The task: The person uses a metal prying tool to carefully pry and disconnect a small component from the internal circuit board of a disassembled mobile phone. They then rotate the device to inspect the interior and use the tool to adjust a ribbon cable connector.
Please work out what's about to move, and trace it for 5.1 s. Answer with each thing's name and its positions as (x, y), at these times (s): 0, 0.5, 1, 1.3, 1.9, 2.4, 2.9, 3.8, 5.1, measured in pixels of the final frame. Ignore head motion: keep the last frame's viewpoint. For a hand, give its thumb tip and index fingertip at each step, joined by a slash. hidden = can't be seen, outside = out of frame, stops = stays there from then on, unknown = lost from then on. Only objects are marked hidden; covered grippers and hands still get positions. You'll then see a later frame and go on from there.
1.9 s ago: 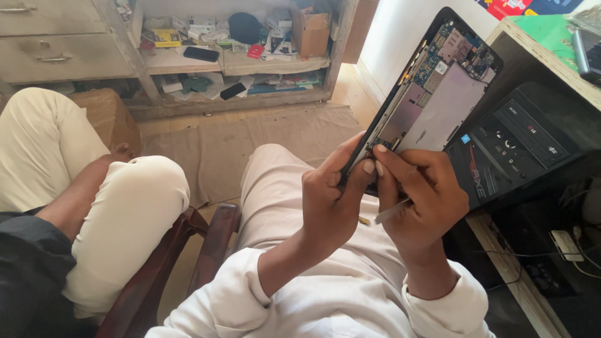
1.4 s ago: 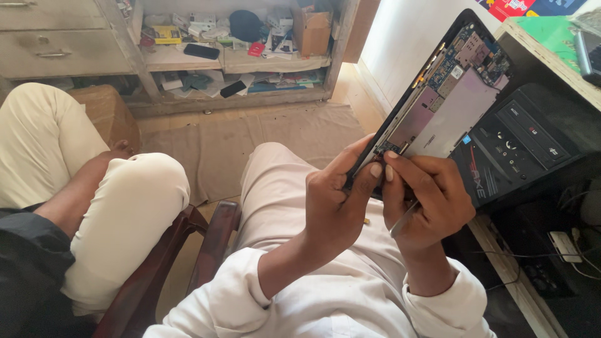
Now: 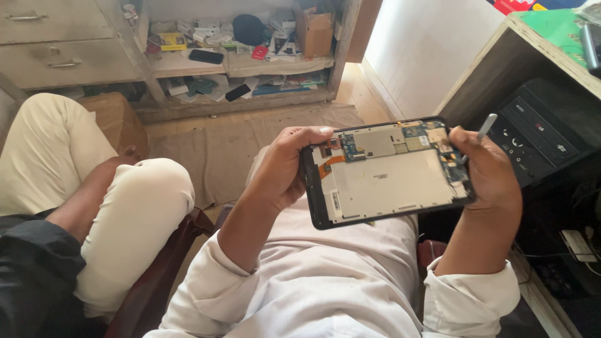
black tablet with exposed circuit board: (387, 173) (375, 128) (362, 120) (383, 124) (392, 141) (402, 147) (405, 157) (398, 181) (356, 148)
slim metal prying tool: (475, 143) (455, 138) (452, 145) (480, 143) (501, 156) (509, 167) (513, 175) (513, 164) (516, 165)
left hand: (324, 130)/(341, 139) (297, 100)/(326, 103) (300, 113)/(317, 106) (314, 120)/(338, 116) (313, 129)/(340, 125) (330, 138)/(342, 133) (335, 153)/(339, 150) (327, 135)/(371, 164) (349, 143)/(343, 122)
right hand: (462, 126)/(450, 142) (444, 116)/(431, 119) (437, 124)/(418, 117) (469, 121)/(440, 115) (489, 131)/(453, 129) (500, 143)/(464, 136) (506, 154)/(477, 134) (497, 150)/(464, 146) (535, 132)/(467, 154)

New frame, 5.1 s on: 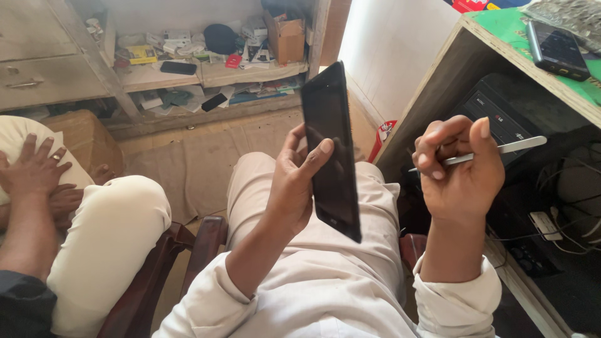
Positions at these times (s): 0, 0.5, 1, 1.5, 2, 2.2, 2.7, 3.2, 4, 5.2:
black tablet with exposed circuit board: (332, 150) (313, 160) (312, 160) (305, 158) (311, 157) (312, 156) (307, 155) (299, 161) (297, 165) (292, 165)
slim metal prying tool: (479, 155) (436, 180) (372, 225) (411, 216) (466, 197) (488, 205) (445, 200) (387, 214) (385, 211) (378, 240)
left hand: (324, 146)/(317, 125) (305, 153)/(365, 154) (302, 143)/(369, 142) (313, 134)/(362, 132) (308, 135)/(366, 132) (309, 135)/(370, 131) (302, 134)/(367, 130) (285, 141)/(349, 133) (283, 144)/(347, 132) (276, 148)/(338, 136)
right hand: (492, 123)/(434, 148) (402, 162)/(393, 168) (325, 216)/(327, 202) (372, 191)/(376, 175) (419, 167)/(424, 166) (460, 190)/(436, 181) (490, 186)/(440, 197) (367, 218)/(367, 212) (359, 212)/(357, 197) (339, 241)/(341, 233)

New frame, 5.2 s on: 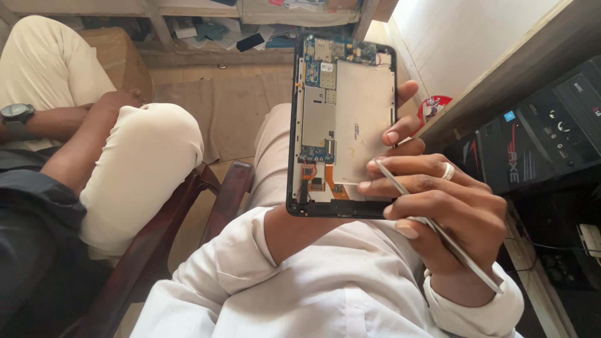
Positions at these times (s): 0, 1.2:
slim metal prying tool: (437, 226) (440, 193)
left hand: (328, 101)/(407, 99) (345, 125)/(397, 107)
right hand: (392, 219)/(389, 210) (414, 201)/(384, 160)

